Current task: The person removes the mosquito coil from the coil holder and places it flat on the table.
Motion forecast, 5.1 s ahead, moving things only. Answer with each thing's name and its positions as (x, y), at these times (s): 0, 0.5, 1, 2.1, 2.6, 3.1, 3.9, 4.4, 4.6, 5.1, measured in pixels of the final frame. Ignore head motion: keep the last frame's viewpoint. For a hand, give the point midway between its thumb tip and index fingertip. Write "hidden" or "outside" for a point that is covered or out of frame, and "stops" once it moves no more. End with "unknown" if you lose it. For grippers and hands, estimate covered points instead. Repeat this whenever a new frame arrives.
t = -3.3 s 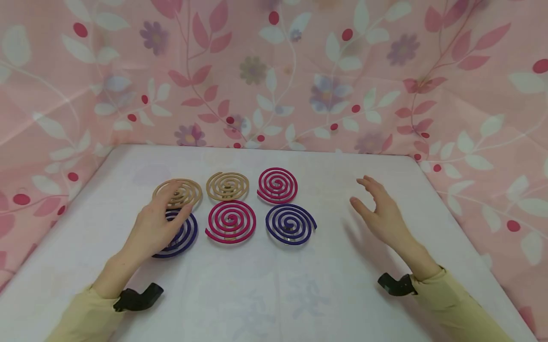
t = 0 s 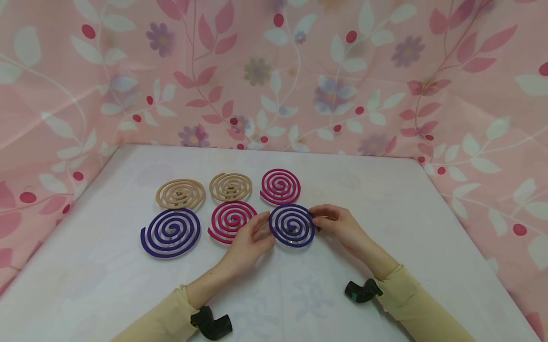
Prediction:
purple mosquito coil: (293, 225) (292, 225) (295, 221) (311, 203) (319, 196) (327, 182) (336, 162) (340, 165) (340, 168) (340, 174)
left hand: (270, 226) (270, 225) (273, 219) (288, 200) (295, 194) (304, 179) (313, 161) (314, 165) (314, 167) (317, 176)
right hand: (311, 217) (311, 216) (315, 212) (332, 198) (341, 192) (348, 178) (358, 160) (361, 163) (360, 167) (361, 172)

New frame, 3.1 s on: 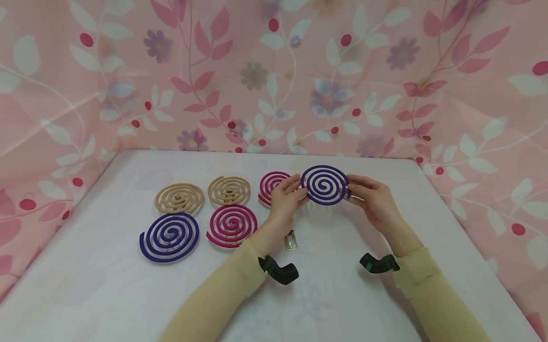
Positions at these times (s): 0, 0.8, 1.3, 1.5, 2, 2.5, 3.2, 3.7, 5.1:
purple mosquito coil: (325, 184) (333, 164) (338, 167) (338, 170) (338, 176) (336, 179) stops
left hand: (302, 181) (311, 164) (312, 168) (312, 169) (315, 178) (314, 182) (315, 181) (317, 181) (310, 162)
right hand: (346, 180) (355, 162) (358, 165) (357, 168) (359, 174) (357, 176) (354, 178) (355, 178) (354, 162)

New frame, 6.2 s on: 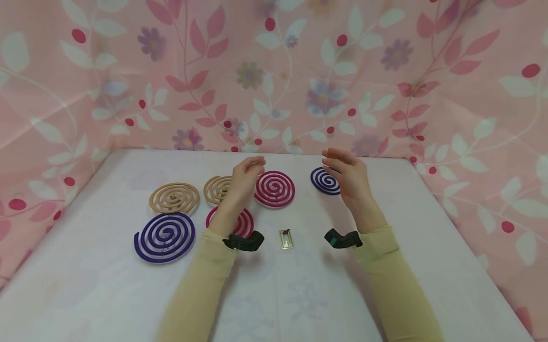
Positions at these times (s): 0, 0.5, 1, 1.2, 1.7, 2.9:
left hand: (261, 162) (250, 170) (251, 174) (254, 177) (257, 180) (258, 183)
right hand: (326, 153) (315, 158) (301, 170) (298, 173) (294, 183) (291, 187)

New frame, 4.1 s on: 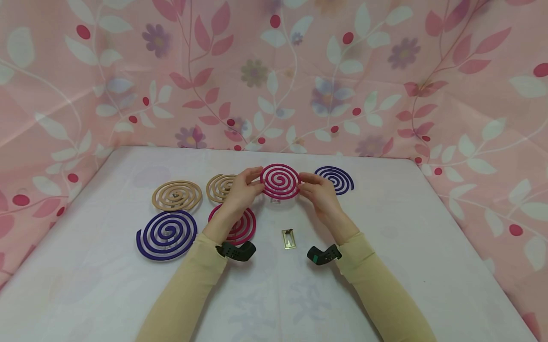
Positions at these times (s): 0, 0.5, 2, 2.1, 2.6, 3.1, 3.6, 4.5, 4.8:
pink mosquito coil: (280, 181) (282, 178) (310, 180) (314, 182) (332, 191) (340, 200) (342, 207) (343, 214) (343, 214)
left hand: (262, 176) (260, 172) (288, 176) (292, 177) (310, 186) (321, 197) (324, 205) (328, 208) (328, 208)
right hand: (298, 179) (302, 176) (330, 177) (334, 178) (353, 187) (362, 194) (363, 200) stops

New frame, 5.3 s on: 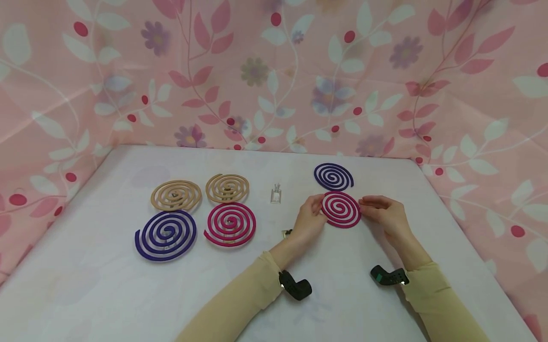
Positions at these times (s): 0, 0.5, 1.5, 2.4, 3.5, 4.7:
left hand: (324, 206) (325, 205) (326, 206) (290, 199) (199, 204) (205, 217)
right hand: (362, 202) (361, 202) (359, 200) (322, 193) (283, 175) (253, 210)

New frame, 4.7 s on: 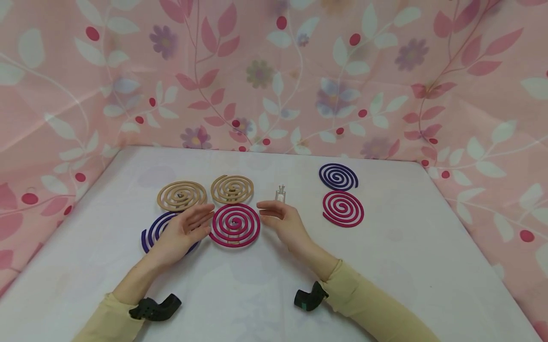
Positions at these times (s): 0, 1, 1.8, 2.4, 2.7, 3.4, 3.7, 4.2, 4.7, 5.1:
pink mosquito coil: (235, 225) (235, 226) (235, 226) (235, 225) (235, 224) (236, 223) (236, 222) (240, 222) (262, 216) (278, 214)
left hand: (210, 218) (212, 222) (211, 221) (211, 221) (211, 220) (212, 220) (212, 221) (216, 218) (238, 215) (254, 213)
right hand: (257, 212) (252, 222) (252, 221) (253, 220) (253, 219) (255, 217) (255, 217) (260, 218) (284, 213) (299, 212)

